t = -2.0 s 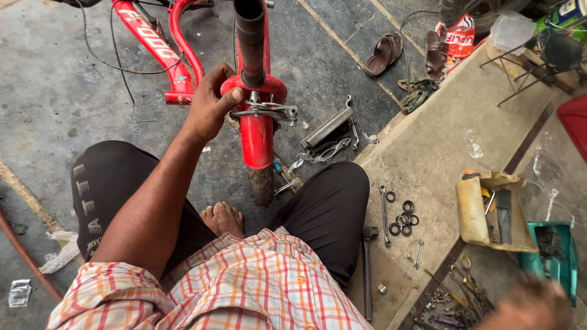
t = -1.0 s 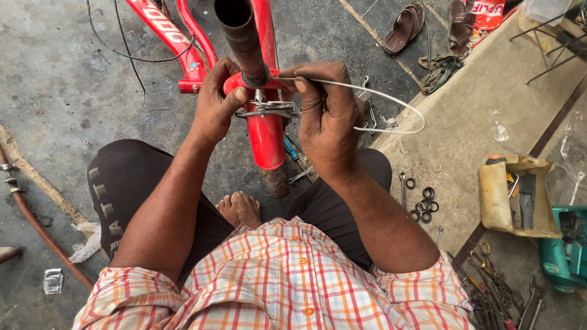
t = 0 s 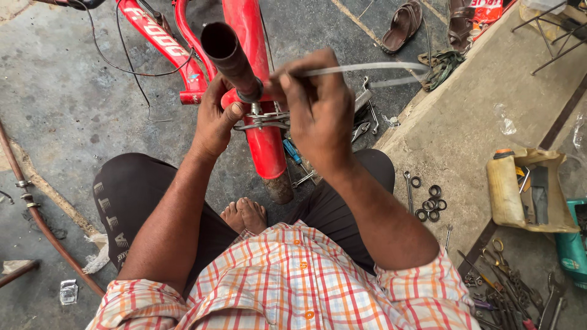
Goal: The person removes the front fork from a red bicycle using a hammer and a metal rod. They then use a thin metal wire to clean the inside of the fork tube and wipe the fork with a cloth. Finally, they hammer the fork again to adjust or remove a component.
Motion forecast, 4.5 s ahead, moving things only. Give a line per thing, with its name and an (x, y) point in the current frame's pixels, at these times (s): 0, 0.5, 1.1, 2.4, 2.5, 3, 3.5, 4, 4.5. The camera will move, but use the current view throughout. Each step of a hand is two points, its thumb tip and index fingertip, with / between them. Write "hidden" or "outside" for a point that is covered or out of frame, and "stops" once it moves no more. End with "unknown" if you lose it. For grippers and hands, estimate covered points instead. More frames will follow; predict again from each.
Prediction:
red bicycle fork with wheel and mudguard: (254, 99) (254, 98) (299, 112) (288, 94) stops
thin bent metal wire: (376, 66) (365, 82) (329, 24) (392, 66) (378, 93) (384, 92) (407, 60) (407, 89) (418, 93)
left hand: (241, 108)/(244, 77) (240, 106)/(239, 93) (301, 128)/(282, 111) (290, 106)/(271, 94) (290, 104)/(271, 92) (292, 111)/(273, 95) (291, 110)/(275, 95) (290, 108)/(271, 96) (286, 108)/(271, 95)
right hand: (282, 77)/(287, 73) (280, 76)/(286, 73) (316, 96)/(315, 77) (324, 86)/(335, 73) (320, 95)/(330, 88) (342, 89)/(354, 89) (343, 76)/(354, 73) (327, 99)/(337, 93) (333, 93)/(344, 84)

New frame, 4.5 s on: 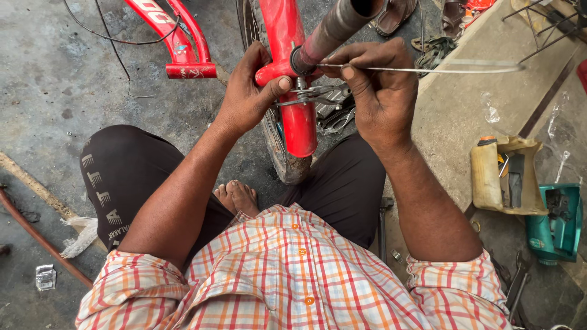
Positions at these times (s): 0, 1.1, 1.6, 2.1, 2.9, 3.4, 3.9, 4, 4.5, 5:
red bicycle fork with wheel and mudguard: (290, 70) (308, 68) (312, 70) (311, 71) (315, 81) (303, 72) (310, 59) (312, 63) (317, 69) (322, 65)
thin bent metal wire: (436, 71) (440, 96) (419, 142) (479, 58) (364, 8) (403, 42) (442, 77) (433, 77) (421, 87) (433, 71)
left hand: (291, 84)/(271, 70) (314, 82)/(290, 65) (322, 83)/(292, 68) (321, 86)/(296, 65) (325, 96)/(293, 79) (311, 85)/(284, 69) (313, 68)/(283, 62) (313, 72)/(288, 63) (321, 98)/(312, 76) (256, 79)/(239, 77)
right hand: (345, 68)/(358, 59) (351, 74)/(364, 73) (335, 72)/(340, 73) (360, 75)/(364, 72) (344, 59)/(342, 47) outside (357, 84)/(363, 84) (342, 86)/(349, 84) (334, 86)/(339, 82) (342, 76)/(347, 75)

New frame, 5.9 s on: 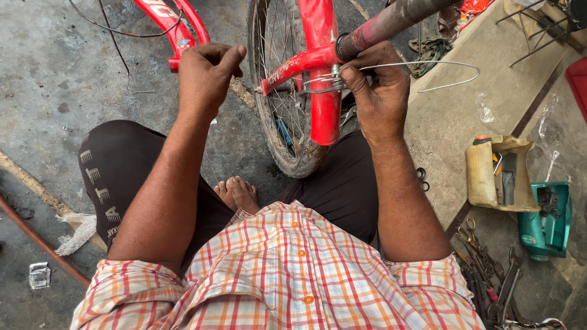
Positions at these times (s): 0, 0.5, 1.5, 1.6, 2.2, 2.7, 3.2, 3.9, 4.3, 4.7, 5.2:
red bicycle fork with wheel and mudguard: (322, 58) (321, 57) (305, 54) (303, 55) (296, 51) (297, 52) (296, 54) (296, 54) (295, 55) (304, 55) (307, 57)
thin bent metal wire: (436, 61) (433, 62) (462, 50) (461, 44) (418, 45) (437, 23) (385, 18) (417, 30) (403, 39) (358, 154) (453, 47)
left hand: (243, 48)/(240, 57) (226, 56)/(227, 49) (286, 59)/(276, 54) (285, 60)/(275, 55) (279, 59)/(272, 54) (281, 61)/(273, 57) (279, 63)/(269, 58) (281, 64)/(271, 59) (280, 65)/(270, 60) (296, 67)/(281, 61) (296, 68)/(280, 61)
right hand: (341, 72)/(346, 69) (338, 73)/(343, 69) (377, 54)/(374, 50) (377, 44)/(374, 41) (340, 45)/(339, 46) (370, 30)/(366, 26) (351, 24)/(351, 20) (347, 46)/(348, 44) (329, 45)/(335, 45) (320, 57)/(325, 48) (353, 52)/(358, 49)

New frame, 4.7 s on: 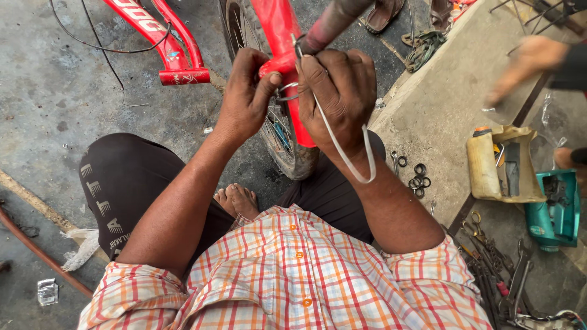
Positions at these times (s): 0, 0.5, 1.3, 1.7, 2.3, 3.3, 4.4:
red bicycle fork with wheel and mudguard: (287, 61) (290, 63) (301, 80) (301, 77) (290, 63) (292, 61) (287, 64)
thin bent metal wire: (344, 158) (431, 45) (325, 11) (352, 5) (374, 83) (390, 69) (412, 66)
left hand: (280, 74)/(265, 68) (279, 74)/(265, 68) (295, 94)/(278, 81) (295, 92)/(278, 81) (282, 77)/(264, 71) (242, 68)/(243, 67) (280, 80)/(271, 49)
right hand: (299, 64)/(303, 54) (332, 56)/(336, 53) (319, 58)/(313, 45) (332, 38)/(334, 28) (317, 93)/(321, 82) (295, 85)/(304, 77) (330, 73)/(330, 71)

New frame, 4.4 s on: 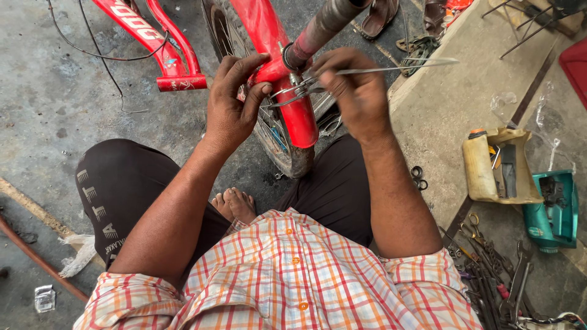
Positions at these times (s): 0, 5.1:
left hand: (273, 84)/(264, 55) (314, 148)/(313, 142)

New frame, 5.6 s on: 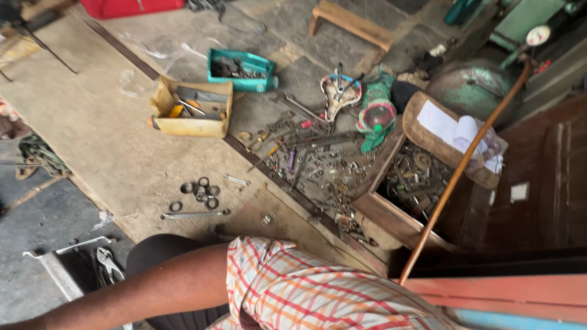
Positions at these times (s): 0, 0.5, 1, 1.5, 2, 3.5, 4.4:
red bicycle fork with wheel and mudguard: hidden outside outside outside outside outside (35, 323)
thin bent metal wire: hidden (15, 252) outside outside outside (57, 242) (91, 257)

